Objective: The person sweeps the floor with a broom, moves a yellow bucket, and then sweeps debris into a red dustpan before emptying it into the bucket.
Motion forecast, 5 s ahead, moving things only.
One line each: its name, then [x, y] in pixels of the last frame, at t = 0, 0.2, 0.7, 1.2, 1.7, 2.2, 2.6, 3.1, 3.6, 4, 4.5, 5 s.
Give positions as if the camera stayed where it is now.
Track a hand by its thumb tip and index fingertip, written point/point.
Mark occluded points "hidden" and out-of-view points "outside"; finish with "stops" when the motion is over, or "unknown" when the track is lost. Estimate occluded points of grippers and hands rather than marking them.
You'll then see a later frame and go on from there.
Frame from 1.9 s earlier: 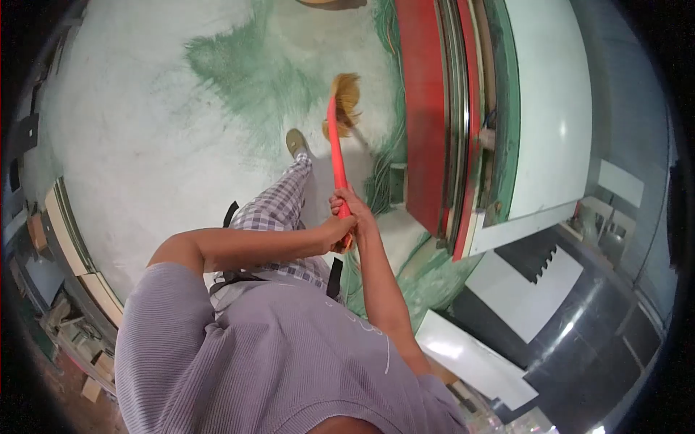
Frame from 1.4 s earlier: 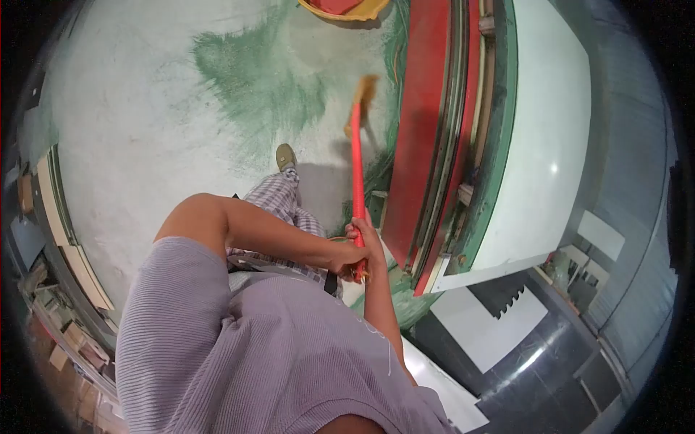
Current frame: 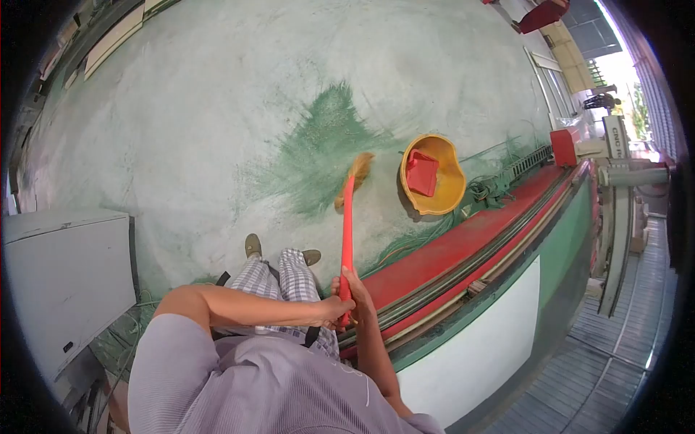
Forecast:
straw broom with red handle: [349, 222] [320, 203] [186, 211] [257, 203] [314, 192] [321, 231] [367, 194] [350, 238] [345, 196] [251, 130] [280, 99] [307, 103]
left hand: [354, 304]/[349, 315] [327, 281]/[326, 297] [251, 265]/[257, 274] [306, 260]/[309, 267] [358, 275]/[359, 283] [379, 286]/[381, 294] [413, 245]/[416, 253] [418, 286]/[422, 294] [407, 254]/[413, 262] [320, 200]/[325, 209] [315, 142]/[315, 149] [330, 169]/[330, 179]
right hand: [344, 269]/[343, 268] [317, 242]/[319, 249] [214, 243]/[218, 240] [281, 237]/[283, 238] [328, 240]/[330, 232] [345, 269]/[343, 263] [381, 228]/[380, 221] [377, 275]/[373, 266] [369, 241]/[367, 228] [278, 175]/[277, 165] [296, 129]/[299, 131] [314, 137]/[317, 139]

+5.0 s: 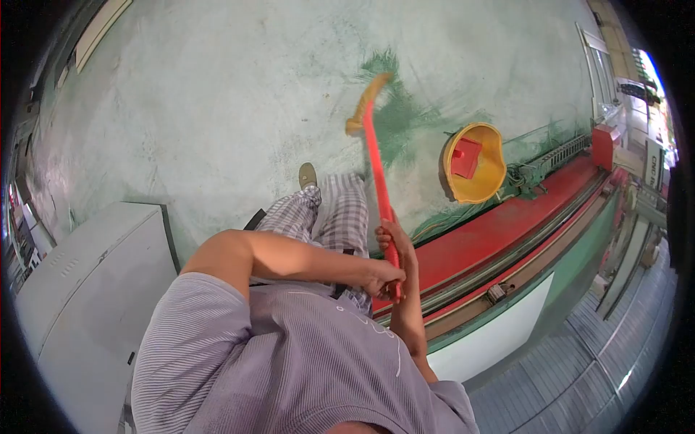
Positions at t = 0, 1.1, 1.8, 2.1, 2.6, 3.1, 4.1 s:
straw broom with red handle: [376, 163] [425, 99] [442, 10] [458, 17] [487, 62] [529, 29] [502, 121]
left hand: [406, 279]/[405, 288] [442, 188]/[433, 201] [471, 83]/[469, 100] [476, 72]/[471, 81] [491, 91]/[478, 92] [529, 67]/[523, 72] [507, 123]/[501, 118]
right hand: [386, 218]/[386, 211] [428, 145]/[423, 151] [450, 46]/[444, 47] [463, 46]/[459, 50] [477, 81]/[471, 82] [524, 45]/[517, 45] [488, 113]/[487, 107]

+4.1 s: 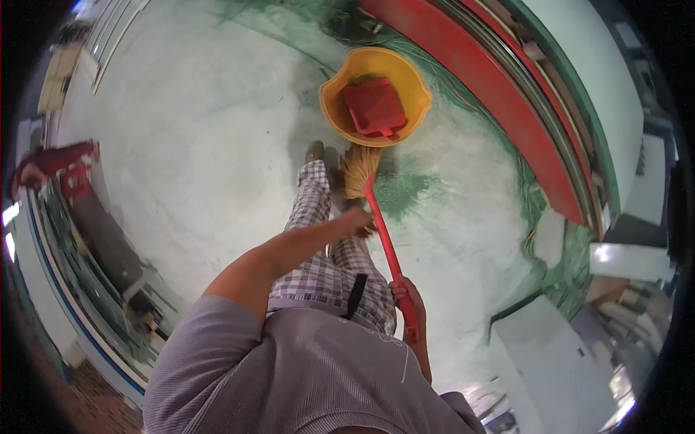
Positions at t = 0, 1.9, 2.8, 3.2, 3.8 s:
straw broom with red handle: [380, 226] [360, 243] [381, 267] [417, 267] [379, 226]
red plastic dustpan: [374, 106] [381, 112] [340, 177] [351, 173] [363, 174]
left hand: [375, 214]/[376, 224] [379, 128]/[380, 128] [340, 181]/[336, 182] [344, 176]/[342, 173] [357, 177]/[354, 177]
right hand: [403, 279]/[399, 282] [310, 264]/[307, 268] [333, 293]/[343, 297] [385, 280]/[392, 284] [363, 247]/[365, 249]

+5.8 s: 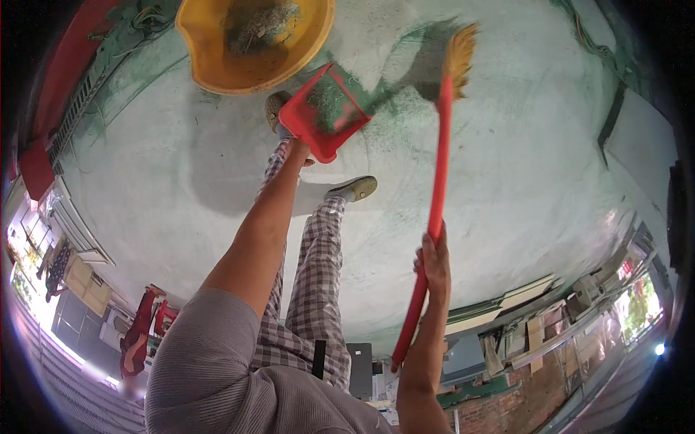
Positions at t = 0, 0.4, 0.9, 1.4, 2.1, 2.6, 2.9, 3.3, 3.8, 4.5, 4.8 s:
straw broom with red handle: [441, 179] [338, 196] [420, 200] [318, 191] [401, 197] [298, 215] [329, 221] [415, 298] [336, 282] [295, 236] [202, 179]
red plastic dustpan: [325, 113] [317, 121] [314, 136] [282, 141] [282, 131] [279, 135] [280, 143] [269, 153] [185, 17] [166, 2] [172, 6]
left hand: [314, 139]/[310, 139] [311, 136]/[304, 140] [297, 165]/[294, 173] [271, 164]/[272, 171] [264, 163]/[262, 163] [265, 161]/[263, 163] [270, 172]/[269, 174] [218, 209]/[225, 205] [184, 54]/[178, 51] [160, 69]/[151, 58] [169, 70]/[160, 58]
right hand: [424, 238]/[435, 223] [346, 263]/[355, 240] [408, 273]/[421, 252] [321, 228]/[328, 214] [385, 254]/[399, 244] [312, 274]/[317, 259] [337, 327]/[337, 314] [387, 360]/[389, 347] [301, 361]/[314, 347] [246, 362]/[275, 344] [207, 309]/[229, 291]

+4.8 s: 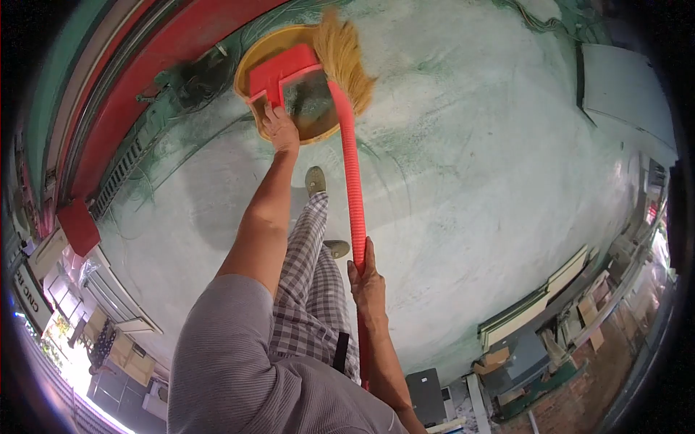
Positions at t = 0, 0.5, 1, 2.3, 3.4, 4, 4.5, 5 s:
straw broom with red handle: [352, 174] [349, 175] [459, 263] [449, 265] [510, 262] [472, 150] [438, 215] [420, 300]
red plastic dustpan: [282, 72] [270, 74] [272, 154] [223, 298] [249, 336] [276, 364] [268, 349] [258, 309]
left hand: [283, 118]/[279, 108] [274, 114]/[265, 108] [264, 187]/[267, 180] [234, 318]/[233, 316] [262, 355]/[264, 344] [289, 379]/[290, 368] [280, 362]/[284, 353] [276, 326]/[274, 317]
right hand: [355, 267]/[375, 243] [360, 270]/[376, 247] [442, 332]/[448, 316] [407, 287]/[408, 288] [513, 254]/[512, 256] [449, 188]/[451, 194] [466, 260]/[467, 249] [473, 346]/[474, 328]

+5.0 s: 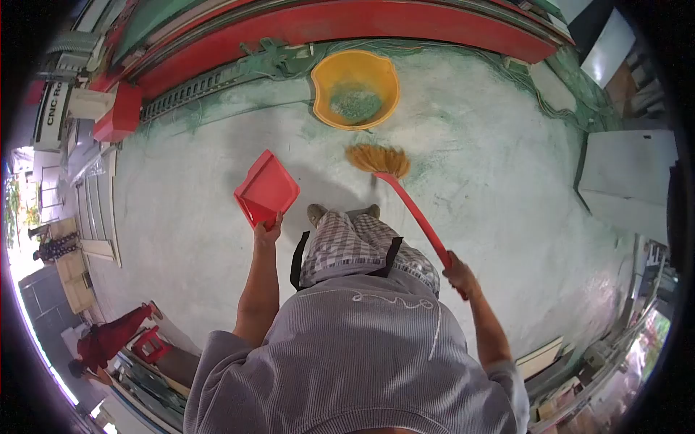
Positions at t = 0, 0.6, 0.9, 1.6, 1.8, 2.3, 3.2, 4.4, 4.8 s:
straw broom with red handle: [407, 201] [463, 222] [415, 201] [386, 192] [403, 208] [370, 229] [359, 188] [357, 168] [408, 177]
red plastic dustpan: [266, 191] [256, 230] [259, 219] [247, 226] [242, 236] [209, 229] [210, 150] [224, 151] [205, 142]
left hand: [270, 215]/[272, 207] [257, 244]/[260, 238] [259, 240]/[262, 233] [252, 249]/[253, 241] [247, 255]/[249, 247] [219, 245]/[221, 237] [212, 172]/[213, 167] [222, 169]/[225, 165] [202, 168]/[205, 161]
right hand: [448, 271]/[450, 254] [462, 244]/[463, 249] [417, 235]/[419, 233] [418, 238]/[411, 228] [424, 268]/[424, 254] [384, 270]/[386, 272] [375, 225]/[375, 234] [363, 238]/[362, 249] [392, 205]/[393, 212]

